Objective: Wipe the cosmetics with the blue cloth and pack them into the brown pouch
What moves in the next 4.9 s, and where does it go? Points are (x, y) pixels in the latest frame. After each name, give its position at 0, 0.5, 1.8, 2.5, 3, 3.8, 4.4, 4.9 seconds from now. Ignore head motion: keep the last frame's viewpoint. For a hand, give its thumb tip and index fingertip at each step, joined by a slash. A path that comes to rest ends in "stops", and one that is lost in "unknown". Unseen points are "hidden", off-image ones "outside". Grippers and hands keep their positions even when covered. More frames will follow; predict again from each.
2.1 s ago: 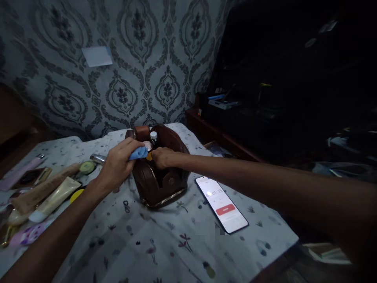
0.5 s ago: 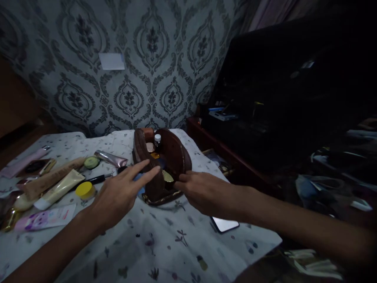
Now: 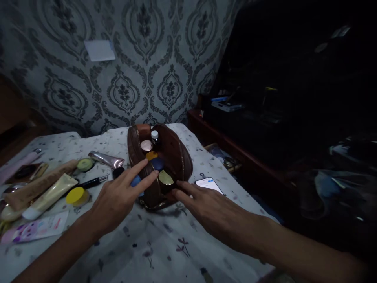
blue cloth: (136, 182) (116, 224) (45, 207) (36, 209) (73, 247) (59, 231) (51, 260) (85, 230)
cream tube with white cap: (51, 197) (51, 197) (51, 197) (49, 183) (89, 200) (74, 253) (79, 235) (89, 244)
left hand: (122, 188)/(156, 171) (101, 226)/(123, 206) (45, 204)/(44, 204) (47, 201)/(42, 190) (75, 210)/(84, 207) (59, 221)/(69, 209) (45, 209)/(58, 205) (82, 225)/(91, 219)
right hand: (205, 210)/(170, 199) (160, 224)/(142, 212) (93, 228)/(86, 225) (88, 226)/(83, 215) (88, 212)/(92, 201) (72, 254)/(77, 258) (87, 235)/(97, 226) (82, 251)/(93, 235)

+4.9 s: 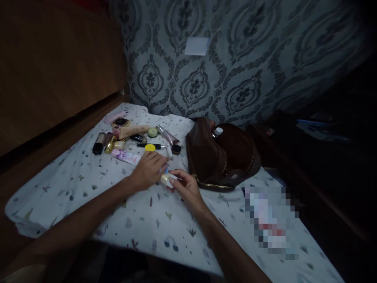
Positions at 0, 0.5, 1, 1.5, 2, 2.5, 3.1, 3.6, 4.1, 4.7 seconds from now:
blue cloth: (166, 170) (146, 171) (143, 169) (162, 171) (156, 170) (166, 174) (163, 180) (156, 167) (151, 174) (153, 171)
cream tube with white cap: (166, 179) (166, 167) (164, 172) (169, 174) (164, 177) (174, 176) (169, 179) (164, 181) (176, 189) (175, 184)
left hand: (167, 165)/(168, 166) (159, 152)/(158, 157) (158, 150)/(152, 157) (169, 168)/(167, 171) (166, 165)/(162, 171) (174, 179)/(176, 174) (168, 197)/(169, 178) (168, 163)/(163, 168) (167, 169)/(171, 167) (166, 171)/(171, 167)
right hand: (169, 178)/(168, 175) (175, 174)/(176, 164) (178, 171)/(178, 164) (172, 177)/(173, 167) (175, 175)/(176, 168) (172, 182)/(170, 168) (173, 172)/(169, 172) (171, 176)/(164, 170) (173, 174)/(163, 181) (168, 181)/(172, 180)

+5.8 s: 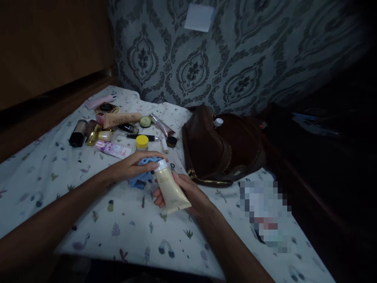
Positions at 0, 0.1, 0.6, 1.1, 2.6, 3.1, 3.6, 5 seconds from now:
blue cloth: (143, 172) (144, 172) (189, 171) (215, 151) (197, 114) (195, 117) hidden (147, 145)
cream tube with white cap: (170, 189) (170, 190) (216, 171) (268, 117) hidden hidden (230, 131) (223, 127)
left hand: (160, 164)/(168, 161) (161, 165)/(169, 162) (206, 177)/(206, 170) (215, 146)/(235, 140) (213, 136)/(218, 142) (214, 138)/(220, 145) (236, 125)/(238, 127) (150, 147)/(149, 142)
right hand: (172, 170)/(157, 182) (169, 172)/(157, 182) (234, 168)/(228, 158) (276, 117)/(284, 104) unknown

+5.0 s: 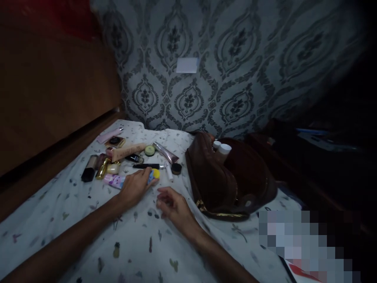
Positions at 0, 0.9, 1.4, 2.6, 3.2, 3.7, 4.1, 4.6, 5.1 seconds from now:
blue cloth: (151, 177) (148, 153) (143, 212) (149, 211) (154, 233) (153, 233) (152, 230) (150, 227) (149, 225)
black bottle with silver cap: (134, 159) (152, 177) (166, 191) (176, 206) (167, 214) (165, 207) (165, 204) stops
left hand: (154, 179)/(152, 173) (145, 157)/(150, 153) (159, 185)/(157, 179) (158, 199)/(156, 199) (169, 221)/(179, 204) (169, 217)/(171, 204) (167, 210)/(168, 199) (163, 207)/(170, 194) (162, 206)/(169, 195)
right hand: (156, 202)/(156, 193) (158, 198)/(159, 195) (180, 196)/(174, 199) (182, 208)/(177, 199) (177, 213)/(163, 223) (161, 232)/(168, 216) (160, 229)/(170, 206) (165, 224)/(168, 212) (163, 225)/(166, 217)

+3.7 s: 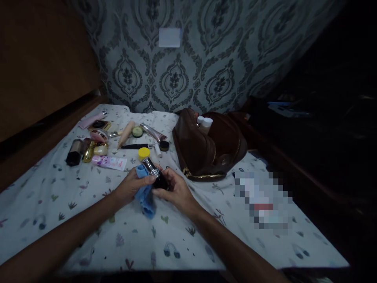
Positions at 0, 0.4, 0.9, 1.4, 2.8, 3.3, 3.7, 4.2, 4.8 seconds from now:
blue cloth: (145, 192) (144, 190) (142, 189) (141, 188) (150, 188) (142, 196) (144, 196) (144, 193) (137, 201)
black bottle with silver cap: (156, 175) (156, 174) (154, 172) (153, 172) (155, 190) (155, 190) (156, 187) stops
left hand: (157, 176)/(160, 169) (156, 171)/(157, 166) (152, 169)/(159, 163) (151, 169)/(158, 164) (161, 174)/(162, 180) (157, 171)/(162, 184) (161, 186)/(161, 183) (159, 181)/(159, 181) (154, 173)/(155, 189)
right hand: (152, 190)/(159, 180) (151, 190)/(160, 172) (155, 183)/(158, 177) (153, 185)/(156, 181) (161, 170)/(159, 164) (166, 173)/(163, 166) (166, 173)/(168, 171) (160, 177)/(162, 175) (163, 179)/(162, 170)

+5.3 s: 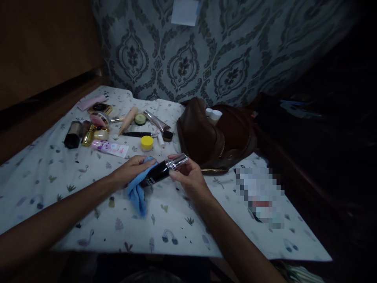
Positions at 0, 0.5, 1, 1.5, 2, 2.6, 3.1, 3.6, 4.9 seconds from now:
blue cloth: (138, 189) (141, 189) (140, 189) (185, 181) (227, 159) (226, 168) (225, 168) (225, 169) (222, 171)
black bottle with silver cap: (162, 171) (167, 167) (176, 165) (256, 170) (288, 150) (277, 106) (232, 116) (228, 121) (228, 119)
left hand: (159, 160)/(156, 171) (160, 161)/(160, 165) (160, 163)/(156, 173) (194, 178)/(208, 161) (219, 158)/(248, 144) (217, 157)/(233, 157) (217, 158)/(230, 159) (217, 156)/(229, 159) (218, 159)/(226, 161)
right hand: (167, 173)/(169, 158) (169, 170)/(171, 159) (179, 169)/(178, 155) (261, 179)/(257, 156) (321, 138)/(296, 149) (274, 100)/(276, 108) (230, 119)/(231, 116) (232, 119)/(227, 114) (230, 113)/(226, 110)

